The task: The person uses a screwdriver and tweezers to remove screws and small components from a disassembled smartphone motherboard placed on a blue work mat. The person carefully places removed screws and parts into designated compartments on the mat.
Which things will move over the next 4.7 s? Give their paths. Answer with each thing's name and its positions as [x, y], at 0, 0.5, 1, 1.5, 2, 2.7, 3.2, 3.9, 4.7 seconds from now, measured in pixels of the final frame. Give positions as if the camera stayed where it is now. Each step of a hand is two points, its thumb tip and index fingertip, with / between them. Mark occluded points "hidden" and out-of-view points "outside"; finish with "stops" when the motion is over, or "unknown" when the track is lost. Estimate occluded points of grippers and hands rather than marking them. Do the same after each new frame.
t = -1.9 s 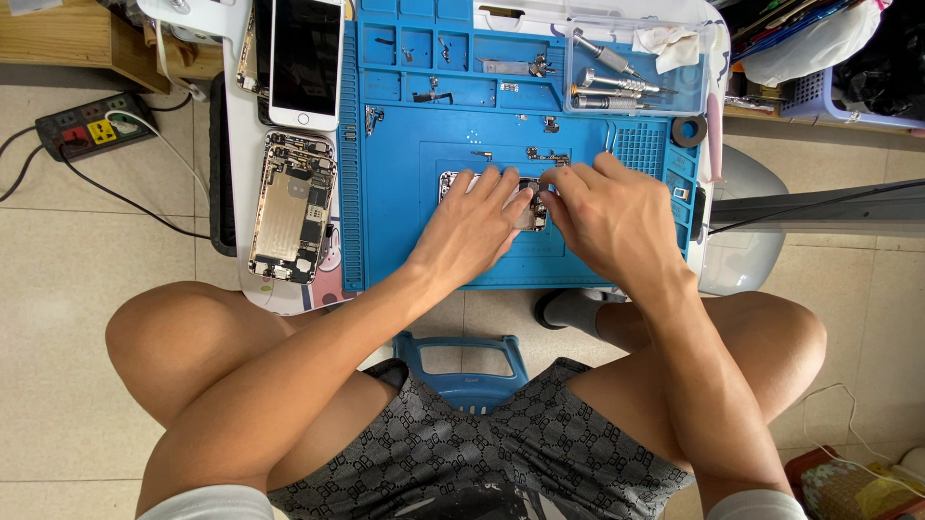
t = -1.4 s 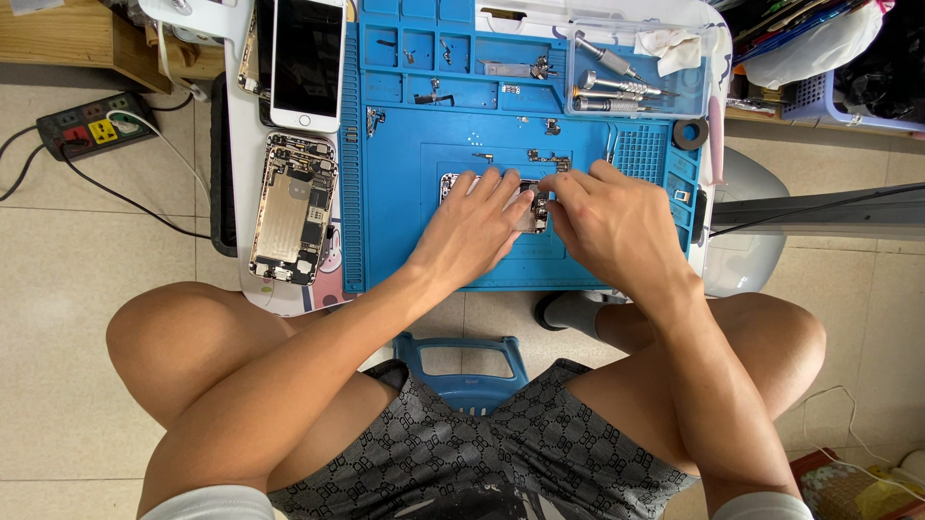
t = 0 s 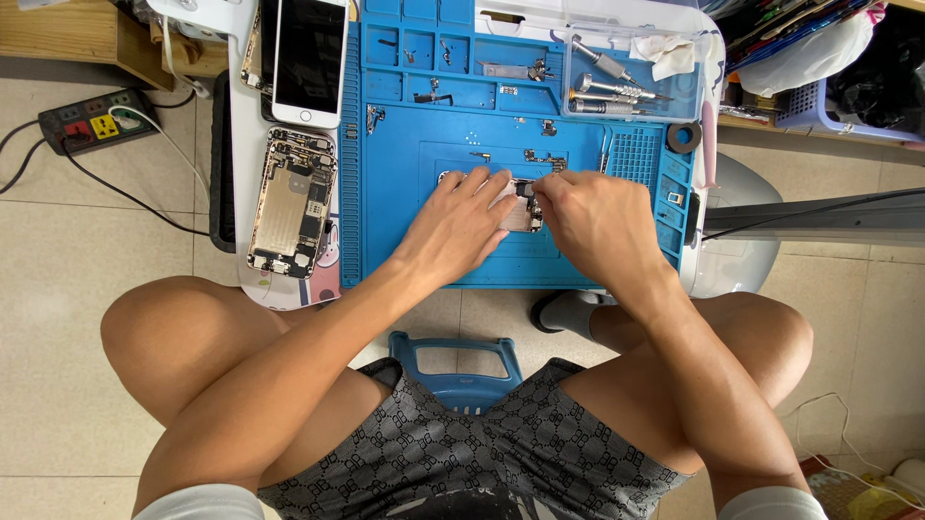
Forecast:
blue precision screwdriver: hidden hidden [598, 197] [611, 200] [632, 186] [655, 176] [649, 176] [645, 172] [675, 172]
left hand: [501, 233]/[511, 205] [457, 226]/[473, 194] [470, 234]/[493, 187] [502, 239]/[502, 201] [487, 233]/[491, 199] [460, 230]/[468, 205] [506, 225]/[514, 198] [509, 225]/[521, 193] [552, 235]/[544, 237]
right hand: [546, 193]/[550, 201] [560, 190]/[563, 193] [581, 191]/[580, 190] [603, 185]/[594, 191] [623, 172]/[628, 167] [640, 162]/[650, 165] [638, 164]/[643, 168] [628, 172]/[635, 163] [688, 159]/[656, 166]

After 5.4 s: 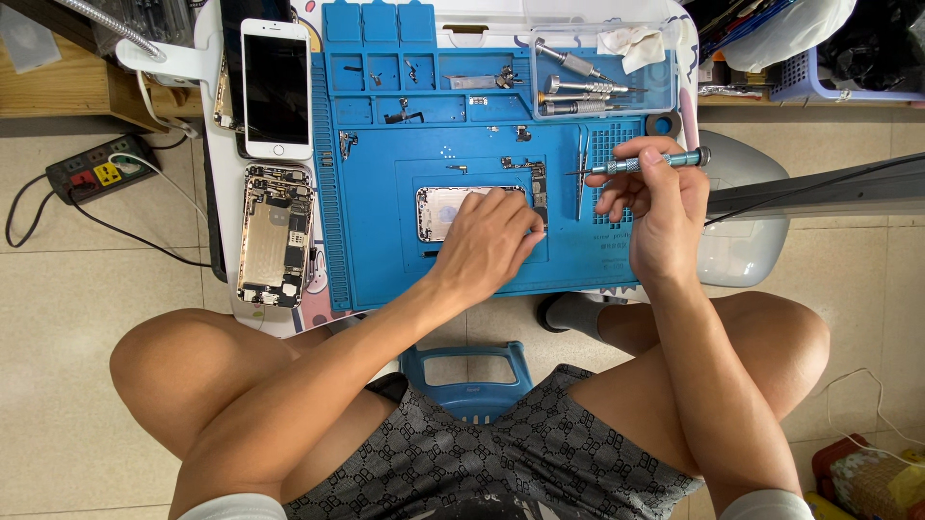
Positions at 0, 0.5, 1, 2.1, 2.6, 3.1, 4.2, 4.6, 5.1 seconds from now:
blue precision screwdriver: [643, 163] [595, 192] [573, 195] [572, 193] [571, 195] [570, 196] [539, 191] [534, 191] [528, 193]
left hand: [542, 231]/[531, 236] [492, 187]/[510, 192] [485, 186]/[505, 189] [485, 188]/[504, 186] [486, 188]/[506, 187] [487, 188]/[506, 189] [492, 198]/[491, 191] stops
right hand: [653, 151]/[620, 157] [561, 187]/[573, 188] [533, 192]/[541, 186] [532, 189]/[540, 185] [531, 191]/[537, 185] [532, 193]/[538, 187] [514, 193]/[522, 195] [509, 193]/[515, 195] [506, 192]/[512, 194]

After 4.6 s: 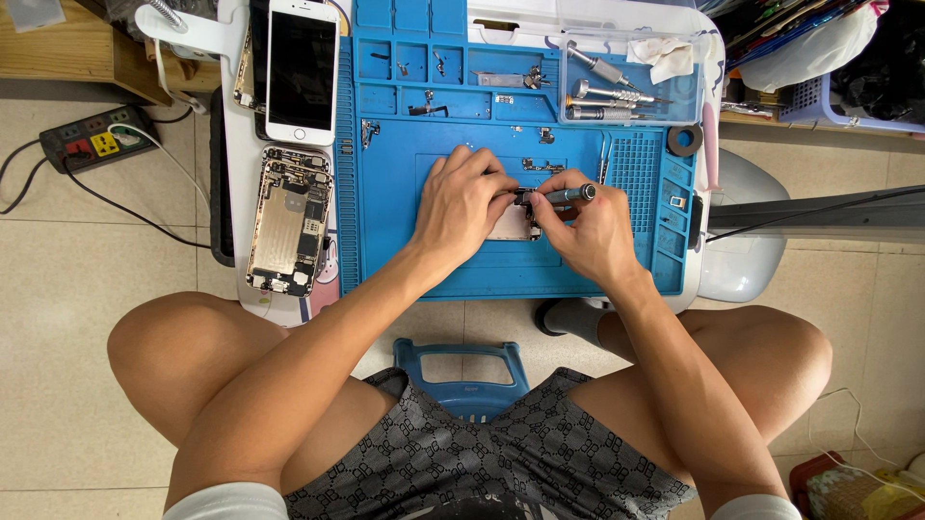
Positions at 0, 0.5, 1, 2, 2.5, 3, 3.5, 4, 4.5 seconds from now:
blue precision screwdriver: [559, 195] [553, 197] [549, 196] [542, 187] [543, 187] [576, 200] [553, 204] [537, 192] [535, 182]
right hand: [535, 195]/[540, 198] [532, 194]/[537, 196] [526, 194]/[531, 193] [543, 178]/[543, 178] [536, 176]/[535, 172] [553, 186]/[584, 198] [552, 209]/[558, 200] [539, 191]/[546, 185] [530, 178]/[536, 177]

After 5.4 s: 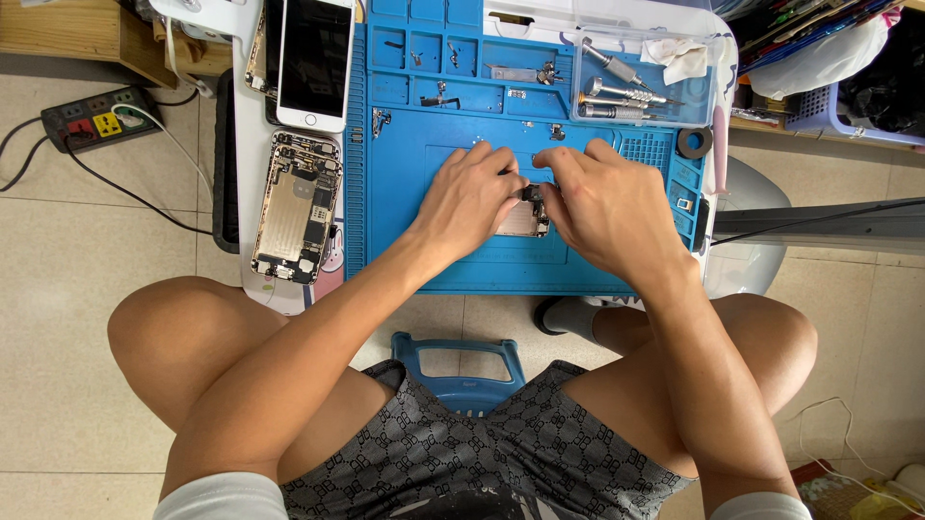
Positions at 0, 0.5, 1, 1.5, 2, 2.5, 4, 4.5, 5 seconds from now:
left hand: [513, 201]/[514, 195] [515, 203]/[510, 200] [512, 206]/[510, 206] [510, 209]/[513, 206] [510, 212]/[512, 206] [511, 214]/[510, 204] [512, 228]/[511, 203] stops

